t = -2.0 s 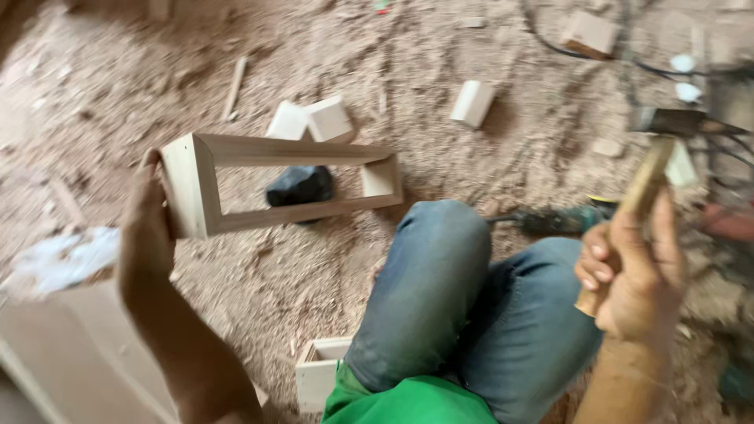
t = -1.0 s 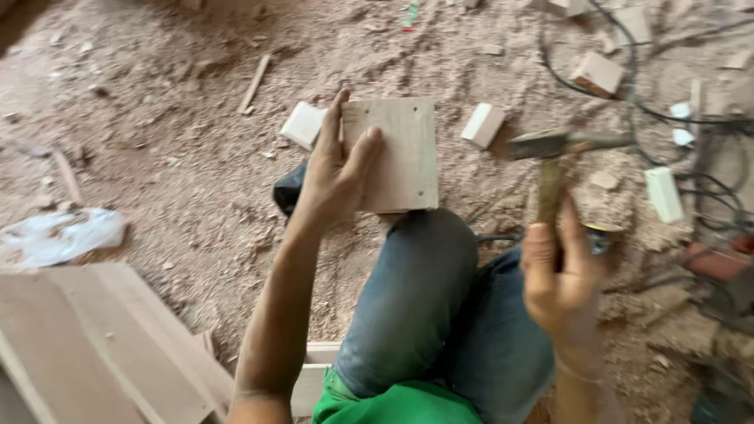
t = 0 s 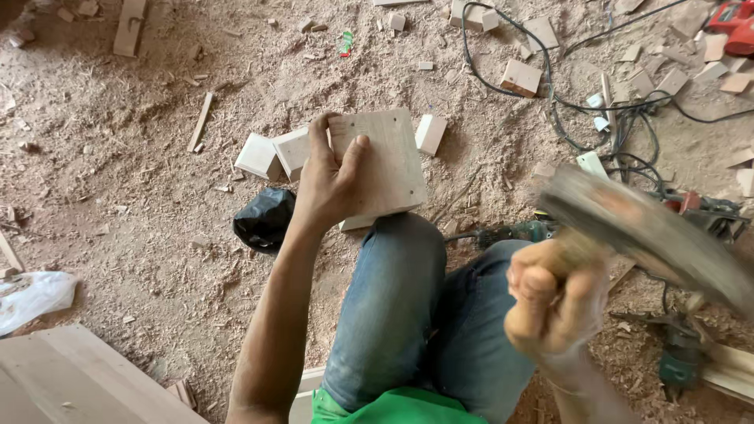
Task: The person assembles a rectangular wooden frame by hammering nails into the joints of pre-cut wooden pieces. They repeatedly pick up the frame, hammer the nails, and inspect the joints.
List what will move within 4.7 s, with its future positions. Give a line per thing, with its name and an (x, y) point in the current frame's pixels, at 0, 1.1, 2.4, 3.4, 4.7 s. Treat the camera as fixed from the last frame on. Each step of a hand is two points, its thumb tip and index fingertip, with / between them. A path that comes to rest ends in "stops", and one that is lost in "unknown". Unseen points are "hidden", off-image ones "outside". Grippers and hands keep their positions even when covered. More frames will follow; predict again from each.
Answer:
rectangular wooden frame: (377, 167) (372, 179) (238, 225) (346, 159) (246, 223)
wooden-handled hammer: (583, 247) (445, 229) (498, 157) (559, 238) (494, 166)
left hand: (362, 139)/(331, 114) (360, 146)/(330, 120) (75, 233)/(87, 217) (331, 137)/(321, 105) (100, 206)/(122, 193)
right hand: (529, 264)/(545, 247) (447, 264)/(455, 220) (491, 184)/(501, 149) (417, 237)/(422, 192) (498, 186)/(479, 164)

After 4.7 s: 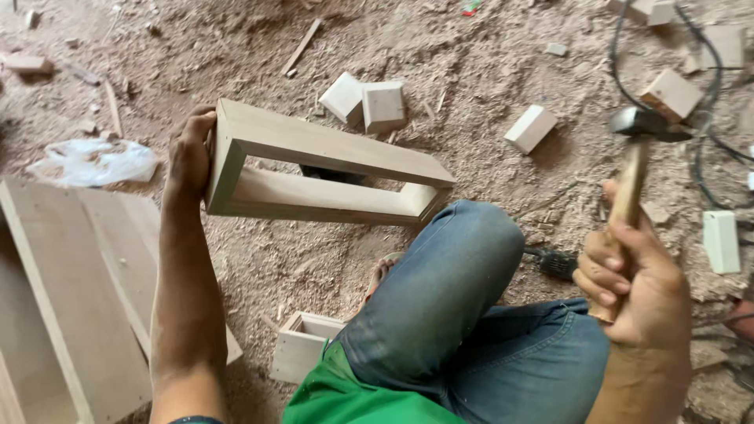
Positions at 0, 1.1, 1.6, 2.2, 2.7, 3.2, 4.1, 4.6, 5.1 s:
rectangular wooden frame: (324, 168) (334, 243) (375, 260) (424, 123) (474, 137) stops
wooden-handled hammer: (628, 194) (677, 219) (673, 236) (675, 226) (673, 218) (668, 208) (697, 210) (538, 256) (558, 279)
small steel nail: hidden hidden hidden hidden hidden hidden (344, 190) (454, 252) (465, 270)
small steel nail: hidden hidden hidden hidden hidden hidden hidden (472, 272) (493, 302)
left hand: (207, 113)/(228, 106) (232, 256)/(254, 267) (350, 281)/(370, 241) (442, 196)/(443, 162) (375, 183)/(379, 172) (331, 172)/(326, 177) (335, 183)/(337, 188) (444, 262)/(451, 264) (483, 325)/(493, 282)
right hand: (623, 221)/(606, 185) (670, 246)/(655, 204) (667, 256)/(650, 218) (663, 246)/(651, 210) (663, 242)/(648, 203) (660, 226)/(648, 191) (649, 233)/(639, 241) (492, 289)/(483, 272) (505, 308)/(498, 297)

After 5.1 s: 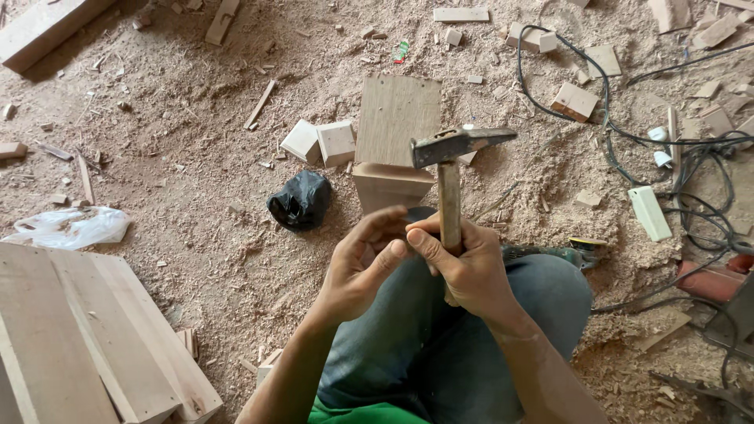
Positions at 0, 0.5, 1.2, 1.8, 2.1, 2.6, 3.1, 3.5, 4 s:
rectangular wooden frame: (396, 141) (396, 141) (394, 142) (396, 134) (392, 130) (388, 128) (390, 129) (386, 128) (383, 119)
wooden-handled hammer: (450, 206) (452, 203) (505, 169) (517, 162) (510, 163) (519, 160) (521, 130) (443, 165) (492, 145)
small steel nail: (384, 217) (394, 230) (412, 153) (427, 92) (416, 124) (404, 132) (401, 144) (401, 137) (401, 128)
small steel nail: (408, 237) (409, 230) (462, 176) (474, 172) (474, 174) hidden hidden hidden hidden
left hand: (396, 247)/(402, 216) (392, 232)/(409, 230) (401, 59)/(402, 56) (418, 109)/(413, 109) (410, 140)/(408, 139) (403, 147)/(404, 142) (400, 154)/(403, 149) (398, 159)/(402, 155) (299, 124)/(295, 108)
right hand: (416, 237)/(412, 234) (419, 233)/(411, 235) (474, 180)/(463, 177) (489, 178)/(477, 174) (482, 181)/(471, 179) (501, 187)/(513, 158) (477, 152)/(490, 86) (461, 197)/(451, 141) (464, 165)/(471, 168)

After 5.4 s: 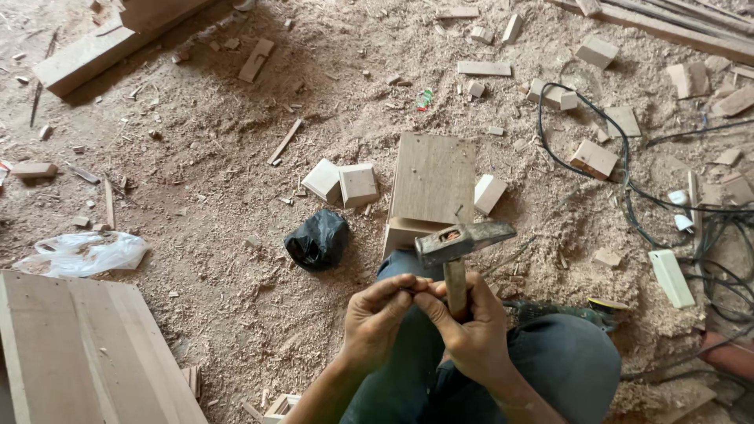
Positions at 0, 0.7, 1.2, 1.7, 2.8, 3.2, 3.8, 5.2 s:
rectangular wooden frame: (431, 191) (424, 191) (419, 191) (415, 193) (415, 194) (424, 187) (405, 183) (431, 191)
wooden-handled hammer: (456, 283) (489, 250) (494, 245) (509, 241) (483, 203) (544, 214) (525, 228) (466, 238)
small steel nail: (416, 290) (409, 242) (403, 207) (399, 210) (409, 218) (410, 216) hidden hidden
left hand: (405, 297)/(413, 282) (388, 142)/(392, 139) (401, 214)/(402, 213) (402, 216)/(402, 216) (406, 228)/(405, 222) (424, 250)/(425, 150) (397, 232)/(454, 187) (383, 231)/(441, 192)
right hand: (426, 299)/(440, 294) (451, 275)/(467, 271) (460, 265)/(473, 263) (473, 262)/(487, 260) (474, 239)/(472, 182) (535, 233)/(552, 192) (520, 241)/(514, 215) (457, 267)/(473, 232)

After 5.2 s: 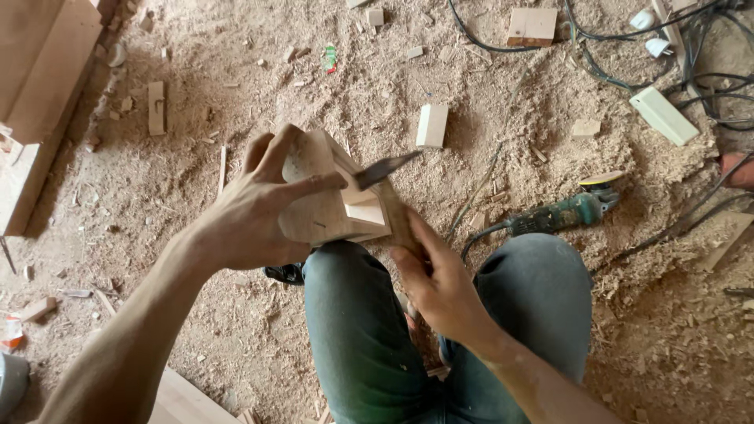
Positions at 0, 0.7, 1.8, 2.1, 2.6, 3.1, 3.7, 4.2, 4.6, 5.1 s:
rectangular wooden frame: (332, 191) (328, 196) (295, 199) (301, 200) (304, 194) (302, 193) (293, 195) (297, 195) (292, 201) (289, 204)
wooden-handled hammer: (396, 218) (395, 255) (404, 249) (406, 277) (356, 253) (367, 224) (366, 227) (336, 240) (345, 239) (450, 14)
left hand: (308, 254)/(346, 184) (308, 259)/(342, 189) (305, 244)/(341, 182) (316, 240)/(349, 184) (327, 240)/(347, 184) (326, 241)/(347, 179) (327, 247)/(343, 183) (343, 230)/(347, 179) (333, 238)/(343, 184) (300, 259)/(338, 186)
right hand: (397, 255)/(402, 207) (379, 294)/(393, 241) (405, 274)/(406, 231) (376, 277)/(387, 272) (287, 262)/(287, 222) (385, 247)/(361, 201) (370, 244)/(346, 208) (330, 246)/(305, 209) (336, 254)/(317, 204) (447, 34)/(441, 33)

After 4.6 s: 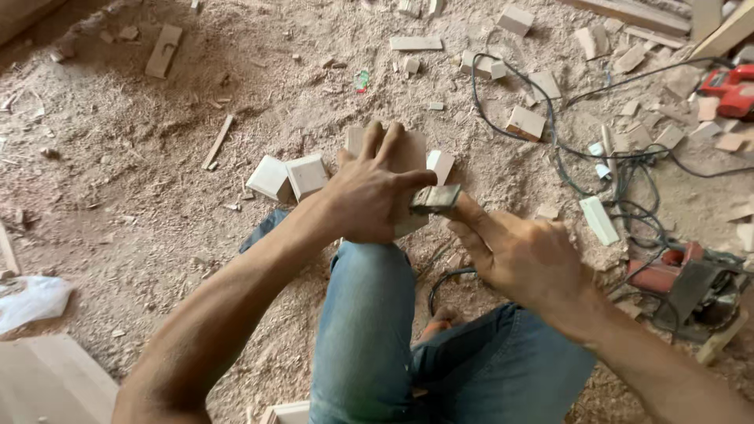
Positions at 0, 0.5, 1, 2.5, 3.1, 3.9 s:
rectangular wooden frame: (389, 179) (394, 181) (399, 185) (381, 171) (448, 175) (434, 173)
wooden-handled hammer: (468, 221) (577, 91) (476, 156) (501, 177) (536, 207) (584, 201)
left hand: (422, 222)/(441, 179) (386, 232)/(445, 179) (367, 241)/(416, 181) (333, 226)/(331, 125) (416, 194)/(409, 145) (423, 229)/(384, 131)
right hand: (455, 232)/(446, 186) (571, 103)/(563, 100) (476, 162)/(468, 167) (490, 161)/(493, 177) (496, 197)/(515, 209) (570, 224)/(552, 214)

